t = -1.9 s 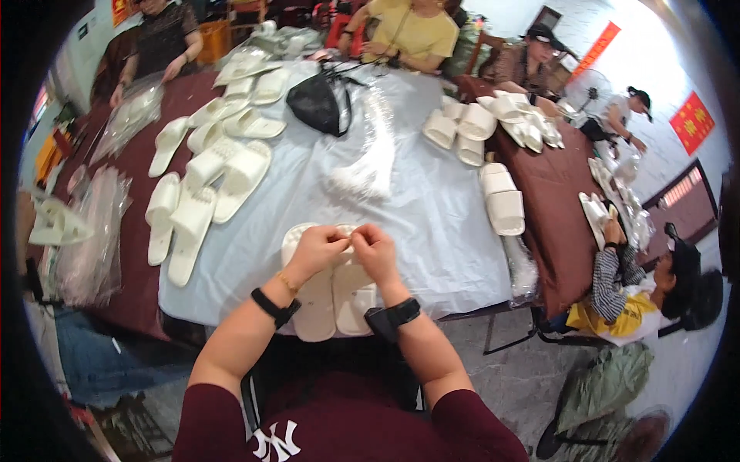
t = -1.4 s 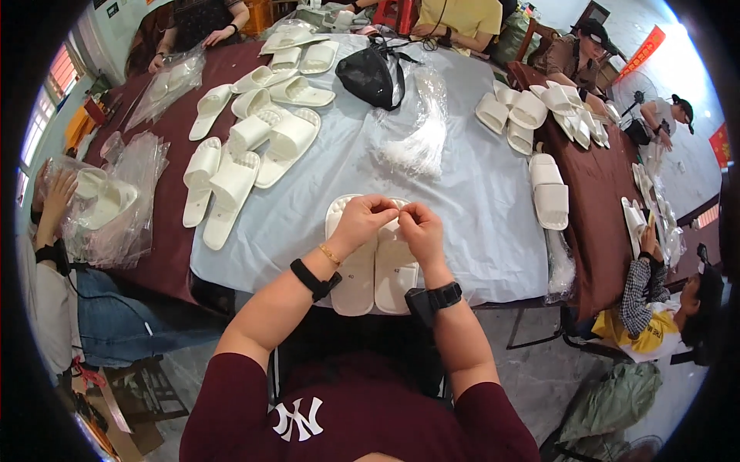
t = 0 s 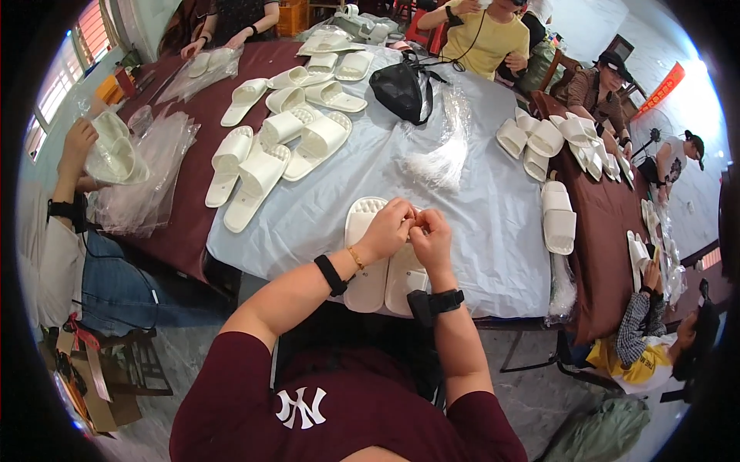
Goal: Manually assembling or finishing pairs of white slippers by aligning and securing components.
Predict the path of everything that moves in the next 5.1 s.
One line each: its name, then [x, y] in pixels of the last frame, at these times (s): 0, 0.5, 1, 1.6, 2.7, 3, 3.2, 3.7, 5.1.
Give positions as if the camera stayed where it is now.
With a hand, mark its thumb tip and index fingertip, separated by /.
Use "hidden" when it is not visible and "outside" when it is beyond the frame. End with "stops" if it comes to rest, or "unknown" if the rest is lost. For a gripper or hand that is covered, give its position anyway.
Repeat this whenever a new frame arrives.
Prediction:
pair of white slippers: [386, 259] [387, 258] [320, 196] [247, 139] stops
white slipper: [558, 219] [558, 219] [558, 219] [558, 218] [353, 229] [354, 243] [379, 256] [370, 259] [371, 264]
white slipper: hidden hidden hidden hidden [437, 247] [454, 266] [425, 254] [416, 262] [419, 263]
left hand: [410, 221]/[410, 219] [383, 267]/[365, 266] [317, 202]/[311, 204] [286, 209]/[284, 192] [314, 208]/[324, 209] [330, 189]/[339, 197] [369, 199]/[365, 194] [373, 241]/[368, 220] [395, 274]/[399, 268]
right hand: [416, 226]/[417, 222] [434, 245]/[438, 238] [539, 246]/[548, 249] [551, 233]/[546, 238] [482, 248]/[478, 241] [479, 230]/[473, 226] [454, 216]/[464, 203] [431, 238]/[432, 222] [419, 287]/[403, 274]

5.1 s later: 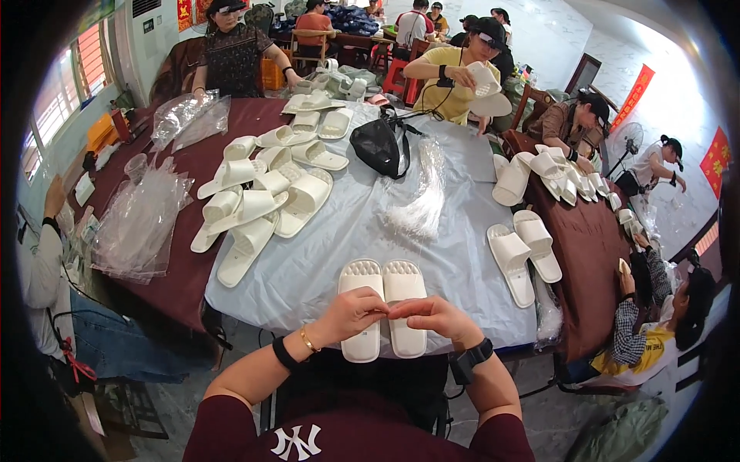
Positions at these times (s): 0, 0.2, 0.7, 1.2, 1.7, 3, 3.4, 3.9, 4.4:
thin clear plastic tie: [387, 312] [389, 311] [380, 315] [364, 291] [371, 288] [394, 291] [400, 284] [405, 288] [414, 270]
left hand: [383, 315]/[387, 309] [382, 315]/[383, 309] [358, 296]/[358, 291] [342, 269]/[340, 267] [365, 270]/[355, 275] [392, 265]/[388, 266] [398, 267]/[395, 270] [408, 276]/[408, 279] [401, 268]/[401, 269]
right hand: [407, 324]/[391, 314] [403, 319]/[396, 312] [405, 335]/[405, 334] [385, 317]/[390, 321] [374, 309]/[377, 313] [399, 327]/[399, 324] [403, 318]/[402, 313] [403, 316]/[403, 312] [426, 282]/[427, 273]

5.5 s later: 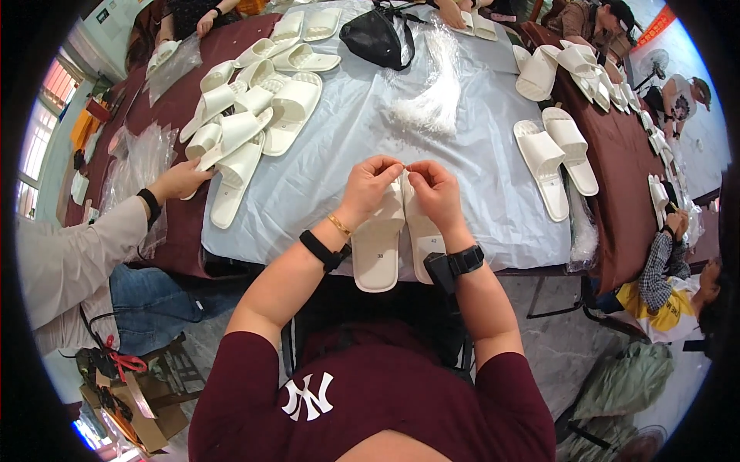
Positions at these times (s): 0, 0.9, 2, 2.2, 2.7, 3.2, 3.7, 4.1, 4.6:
thin clear plastic tie: [405, 169] [405, 173] [412, 176] [412, 174] [418, 180] [417, 160] [418, 166] [404, 165] hidden
left hand: [398, 168]/[401, 167] [399, 174]/[400, 170] [406, 177]/[406, 177] [408, 177]/[408, 176] [412, 182]/[413, 182] [413, 166]/[411, 161] [414, 173]/[411, 167] [391, 163]/[391, 159] [358, 204]/[348, 188]
right hand: [413, 175]/[411, 171] [411, 178]/[411, 178] [418, 182]/[419, 182] [417, 178]/[418, 179] [419, 183]/[423, 186] [419, 163]/[416, 157] [427, 172]/[420, 172] [423, 176]/[423, 174] [424, 223]/[448, 229]

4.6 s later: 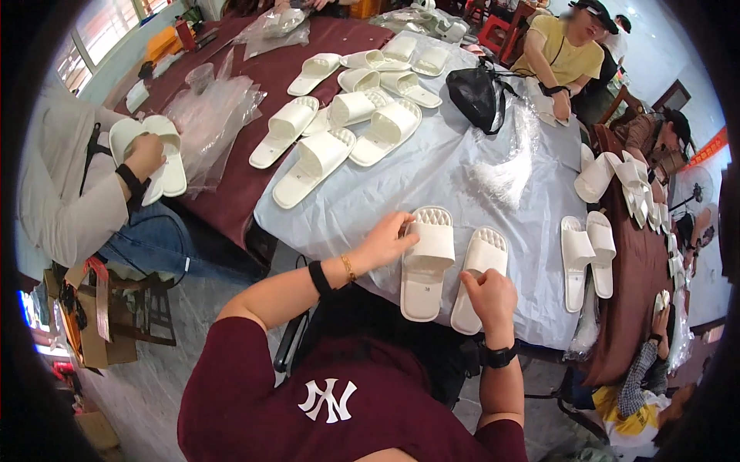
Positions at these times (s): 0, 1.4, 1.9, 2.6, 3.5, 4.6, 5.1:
white slipper: [427, 262] [441, 251] [399, 140] [356, 134] stops
white slipper: [480, 277] [483, 246] [438, 117] hidden [601, 248] stops
white slipper: [601, 252] [601, 252] [601, 252] [601, 252] [601, 252] [619, 254] [625, 253]
left hand: [416, 239]/[410, 221] [388, 250]/[389, 243] [393, 266]/[392, 260] [400, 260]/[397, 255] outside [397, 333]/[397, 329] [382, 304]/[380, 303]
right hand: [467, 276]/[483, 288] [461, 244]/[471, 247] [422, 145]/[431, 127] [176, 433]/[179, 421] [602, 267]/[605, 262] [611, 260]/[614, 253] [617, 263]/[616, 263]

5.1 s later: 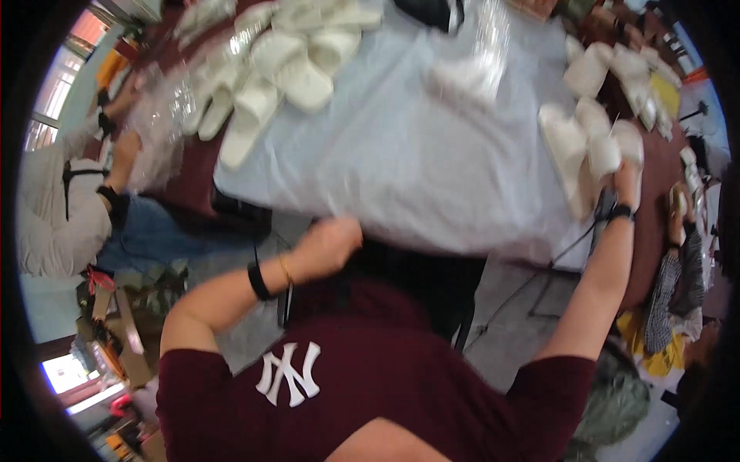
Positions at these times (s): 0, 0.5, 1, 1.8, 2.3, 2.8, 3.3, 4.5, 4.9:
white slipper: [598, 141] [601, 141] [614, 137] [408, 170] [381, 169] [383, 179] stops
white slipper: [627, 150] [623, 139] [636, 134] [443, 188] [439, 179] [442, 171] stops
thin clear plastic tie: hidden hidden hidden hidden hidden hidden [463, 110] [406, 215] [406, 226]
left hand: [356, 244]/[355, 242] [341, 250]/[341, 250] [354, 242]/[352, 243] [391, 184]/[374, 148] [366, 155]/[365, 123] [375, 174]/[369, 142] [398, 182]/[391, 147] [388, 196]/[396, 201] [386, 198]/[394, 204]
right hand: [619, 161]/[618, 161] [610, 153]/[613, 149] [627, 153]/[627, 152] [450, 183]/[454, 158] [460, 166]/[467, 153] [482, 163]/[478, 154] [477, 124]/[474, 112] [433, 242]/[432, 237] [425, 255]/[422, 252]

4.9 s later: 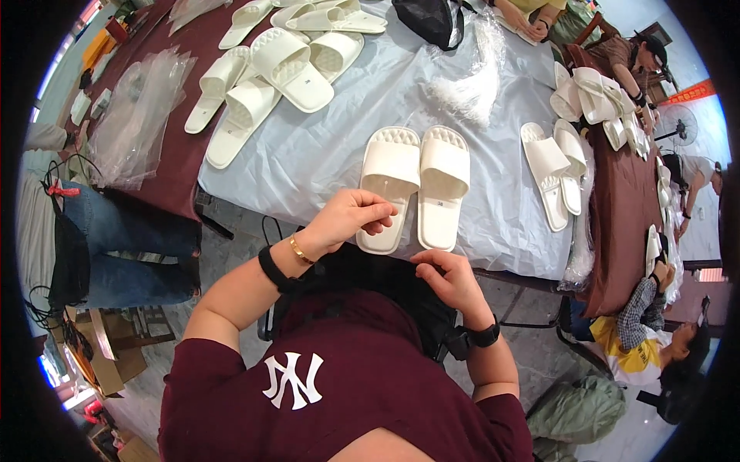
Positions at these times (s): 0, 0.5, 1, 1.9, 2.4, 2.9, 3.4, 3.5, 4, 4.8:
white slipper: [443, 187] [443, 187] [443, 187] [443, 187] [443, 187] [444, 194] [445, 206] [442, 207] [437, 212] [437, 212]
thin clear plastic tie: [404, 236] [400, 238] [384, 207] [391, 159] [447, 181] [446, 182] [452, 183] [451, 186] [460, 167] [448, 152]
left hand: [387, 207]/[393, 213] [388, 206]/[393, 213] [359, 169]/[362, 178] [379, 125]/[369, 123] [456, 140]/[448, 136] [456, 147]/[449, 144] [463, 167]/[456, 167] [461, 172]/[454, 172] [449, 160]/[445, 159] [442, 150]/[445, 149]
right hand: [421, 266]/[417, 263] [408, 270]/[404, 272] [405, 245]/[405, 250] [401, 193]/[404, 202] [441, 225]/[446, 228] [436, 220]/[440, 221] [444, 213]/[446, 206] [441, 215]/[442, 207] [468, 179]/[468, 170] [452, 159]/[452, 156]

